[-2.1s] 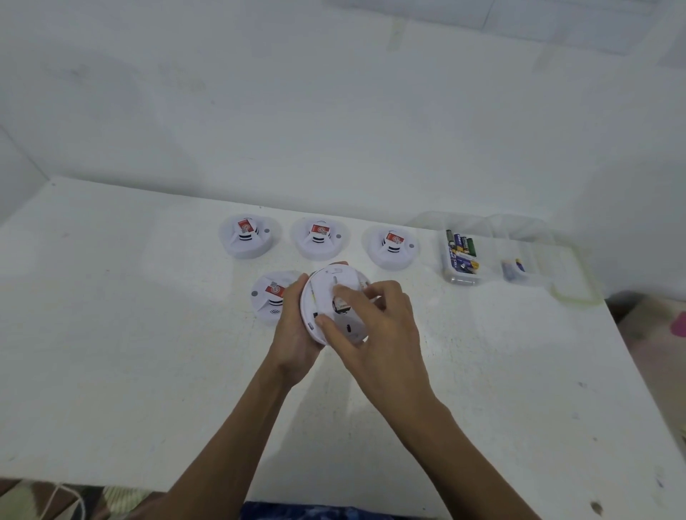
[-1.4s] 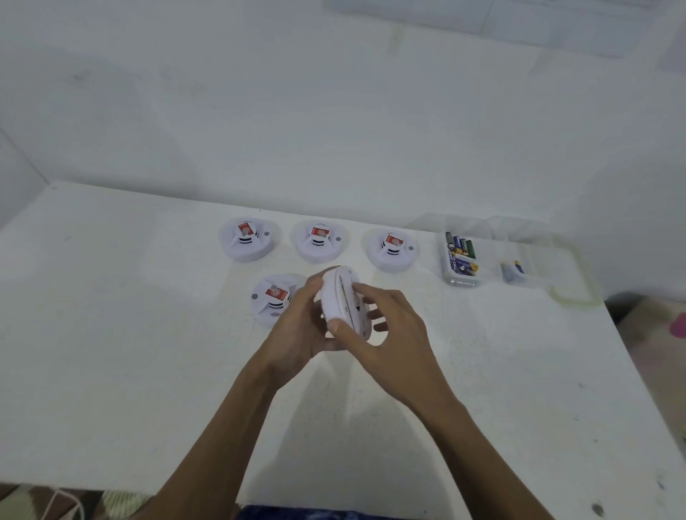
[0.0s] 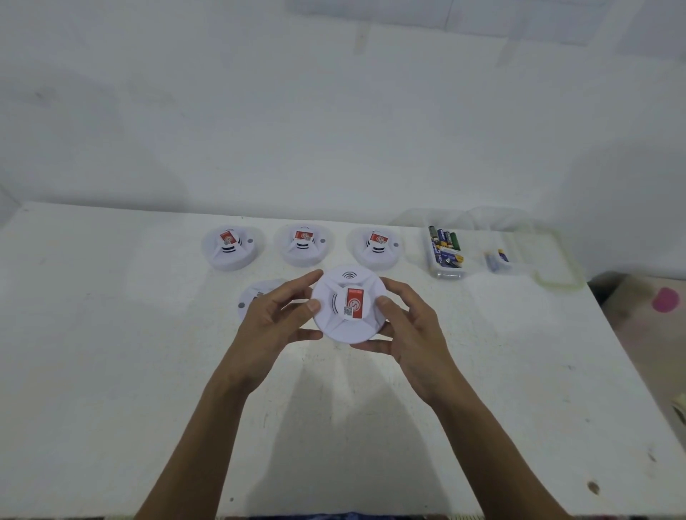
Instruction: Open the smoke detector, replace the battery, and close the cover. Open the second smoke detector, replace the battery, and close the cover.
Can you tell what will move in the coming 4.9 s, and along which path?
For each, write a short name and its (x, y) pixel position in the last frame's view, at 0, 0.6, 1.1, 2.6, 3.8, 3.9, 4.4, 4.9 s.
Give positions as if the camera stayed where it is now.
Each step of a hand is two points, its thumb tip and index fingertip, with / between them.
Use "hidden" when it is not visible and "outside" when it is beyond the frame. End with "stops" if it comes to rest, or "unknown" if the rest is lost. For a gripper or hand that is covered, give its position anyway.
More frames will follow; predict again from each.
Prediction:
white round smoke detector: (260, 299) (260, 299) (260, 299) (260, 299) (271, 301) (277, 301) (309, 331) (327, 358)
white plastic back cover: hidden hidden hidden hidden hidden hidden (318, 325) (332, 349)
left hand: (316, 302)/(323, 274) (317, 304)/(322, 276) (316, 304)/(321, 278) (305, 326)/(314, 311) (284, 324)/(268, 275) (282, 318)/(277, 273) (276, 296)/(324, 297) (288, 317)/(334, 314)
right hand: (377, 298)/(372, 280) (378, 300)/(372, 282) (378, 301)/(373, 283) (349, 311)/(359, 285) (311, 297)/(307, 279) (324, 295)/(315, 275) (344, 323)/(348, 283) (354, 355)/(366, 309)

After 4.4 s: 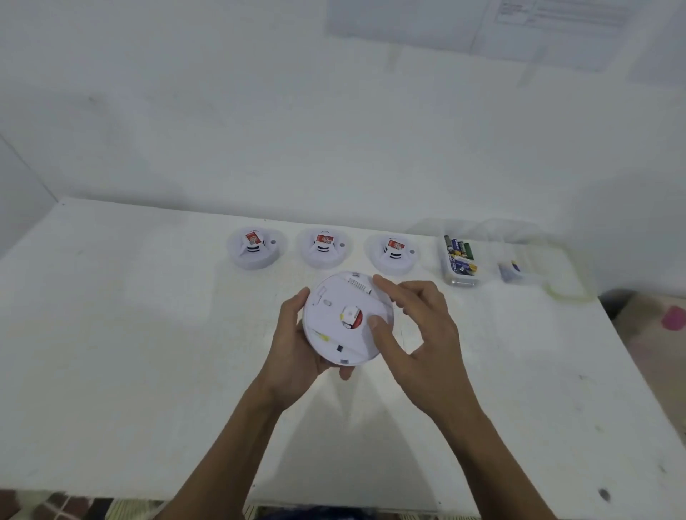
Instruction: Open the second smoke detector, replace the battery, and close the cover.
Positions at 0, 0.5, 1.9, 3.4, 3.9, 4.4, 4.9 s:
white round smoke detector: (347, 318) (362, 342) (373, 351) (358, 335) stops
white plastic back cover: (349, 317) (362, 337) (379, 350) (413, 380) hidden hidden hidden
left hand: (310, 290)/(356, 291) (320, 310)/(367, 307) (345, 318)/(377, 318) (338, 303)/(374, 304) (317, 306)/(360, 307) (320, 301)/(366, 303) (330, 302)/(373, 308)
right hand: (377, 315)/(379, 279) (385, 344)/(395, 304) (365, 381)/(386, 316) (420, 363)/(428, 359) (382, 342)/(388, 327) (363, 340)/(381, 323) (365, 347)/(363, 344)

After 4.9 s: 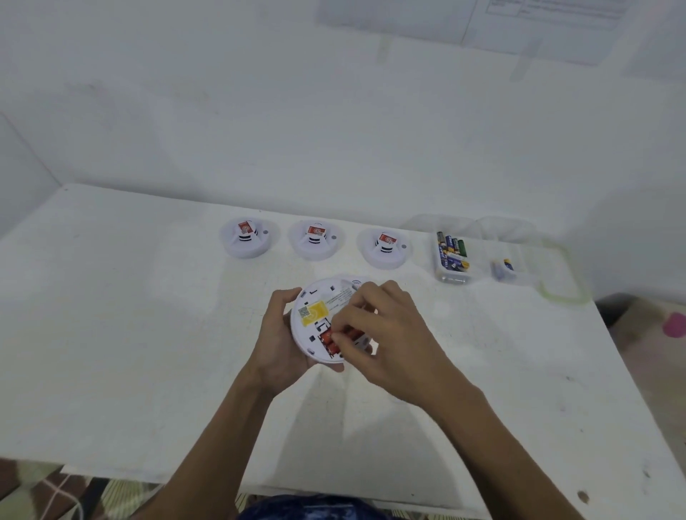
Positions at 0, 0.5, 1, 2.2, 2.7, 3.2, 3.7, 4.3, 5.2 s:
white round smoke detector: (330, 321) (336, 330) (334, 335) (328, 302) (328, 302) (336, 301) (391, 299) (458, 293) (454, 287)
red AA battery: (332, 336) (332, 348) (343, 343) hidden hidden (388, 309) (491, 270) hidden hidden
red AA battery: (339, 344) (333, 357) (330, 358) (337, 324) (334, 326) (352, 315) (467, 286) hidden hidden
left hand: (305, 288)/(346, 295) (313, 292)/(350, 302) (320, 292)/(356, 309) (305, 270)/(339, 267) (314, 276)/(332, 262) (322, 277)/(339, 263) (380, 271)/(394, 266) (469, 273)/(455, 268) (460, 260)/(445, 264)
right hand: (336, 333)/(335, 330) (334, 338)/(324, 340) (335, 348)/(330, 344) (350, 309)/(357, 314) (339, 311)/(354, 310) (348, 300)/(368, 299) (471, 273)/(475, 264) (529, 251)/(527, 244) (492, 231)/(488, 228)

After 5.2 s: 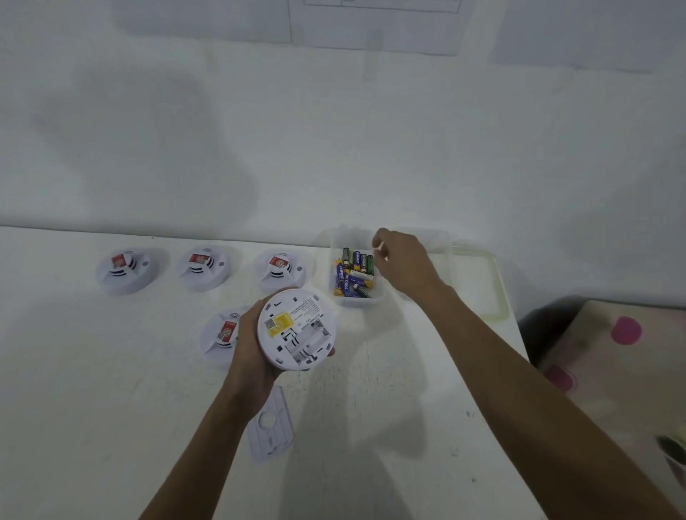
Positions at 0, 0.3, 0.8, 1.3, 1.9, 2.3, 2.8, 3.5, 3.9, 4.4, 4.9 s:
white round smoke detector: (296, 329) (291, 330) (279, 331) (276, 329) (257, 324) (248, 324) (207, 332) (114, 343) (105, 340) (117, 338) (81, 353)
black AA battery: hidden hidden hidden hidden hidden (348, 236) (268, 264) (93, 361) (98, 349) (96, 354) (111, 360)
black AA battery: hidden hidden hidden hidden hidden hidden (304, 269) (128, 378) (129, 371) (134, 376) (153, 355)
left hand: (285, 302)/(303, 297) (278, 308)/(295, 298) (263, 311)/(278, 302) (254, 314)/(270, 303) (247, 302)/(263, 298) (236, 304)/(256, 293) (202, 316)/(219, 300) (81, 313)/(120, 311) (83, 314)/(89, 305) (86, 316)/(106, 300) (69, 321)/(80, 310)
right hand: (379, 249)/(377, 246) (363, 277)/(354, 259) (352, 282)/(354, 270) (350, 246)/(354, 246) (346, 256)/(353, 257) (341, 241)/(347, 239) (277, 259)/(276, 240) (93, 365)/(106, 346) (81, 366)/(117, 351) (65, 374)/(115, 346) (92, 375)/(122, 345)

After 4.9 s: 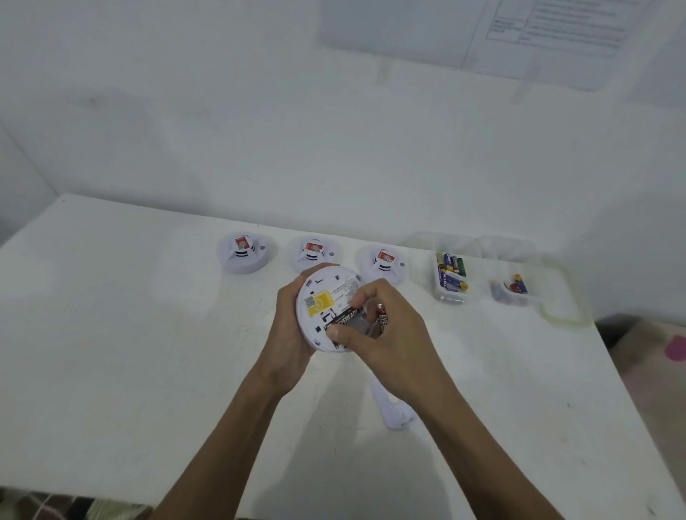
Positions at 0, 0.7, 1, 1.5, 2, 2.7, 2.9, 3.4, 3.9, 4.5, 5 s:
white round smoke detector: (332, 308) (329, 301) (327, 295) (325, 296) (325, 295) (332, 309) (331, 317) (339, 323) (339, 325) (345, 322) (339, 318)
white plastic back cover: (392, 405) (392, 405) (392, 405) (392, 405) (392, 405) (392, 405) (392, 405) (391, 390) (409, 352) (353, 321) (341, 318)
black AA battery: (343, 317) (338, 308) (338, 303) (337, 303) (335, 304) (340, 318) (338, 326) (346, 334) (345, 334) hidden hidden
black AA battery: (382, 316) (386, 293) (357, 305) (345, 314) (342, 316) (346, 328) (344, 336) (352, 344) (352, 345) hidden hidden
left hand: (315, 281)/(342, 271) (309, 280)/(332, 269) (303, 272)/(325, 258) (318, 271)/(328, 255) (300, 270)/(325, 259) (306, 288)/(335, 275) (311, 295)/(336, 285) (320, 296)/(342, 292) (321, 297)/(344, 292) (342, 302)/(350, 288) (330, 303)/(333, 292)
right hand: (328, 329)/(352, 306) (376, 294)/(383, 282) (353, 304)/(367, 290) (346, 309)/(361, 302) (345, 316)/(354, 304) (365, 322)/(371, 304) (391, 347)/(397, 336) (378, 398)/(411, 383) (413, 332)/(409, 355) (334, 334)/(347, 301) (325, 336)/(337, 304)

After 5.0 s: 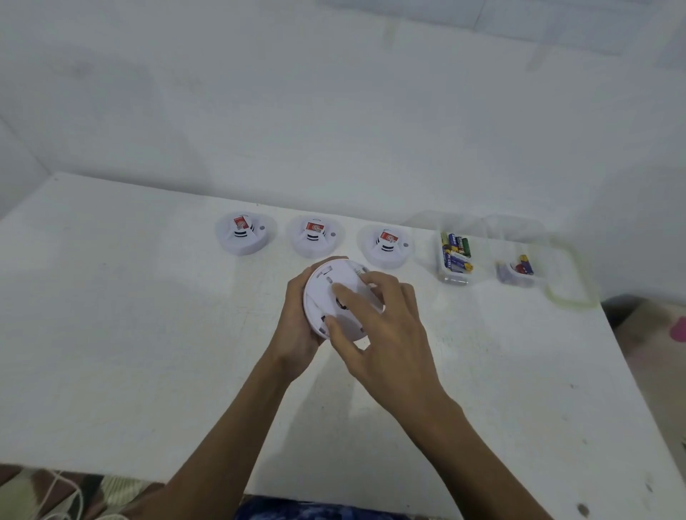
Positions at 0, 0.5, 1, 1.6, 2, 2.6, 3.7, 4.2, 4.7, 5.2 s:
white round smoke detector: (341, 300) (342, 298) (343, 299) (372, 280) (372, 287) (371, 289) (369, 291) (364, 289) (319, 279) (260, 282)
left hand: (332, 285)/(335, 273) (342, 279)/(345, 259) (325, 276)/(353, 270) (343, 275)/(345, 249) (347, 285)/(347, 252) (345, 289)/(346, 255) (342, 289)/(345, 256) (338, 287)/(342, 255) (289, 272)/(292, 254) (239, 274)/(241, 269)
right hand: (326, 318)/(338, 286) (325, 313)/(341, 281) (323, 321)/(344, 279) (403, 281)/(395, 265) (404, 288)/(397, 269) (402, 289)/(393, 271) (398, 292)/(391, 274) (402, 290)/(388, 273) (346, 296)/(346, 262) (263, 309)/(275, 266)

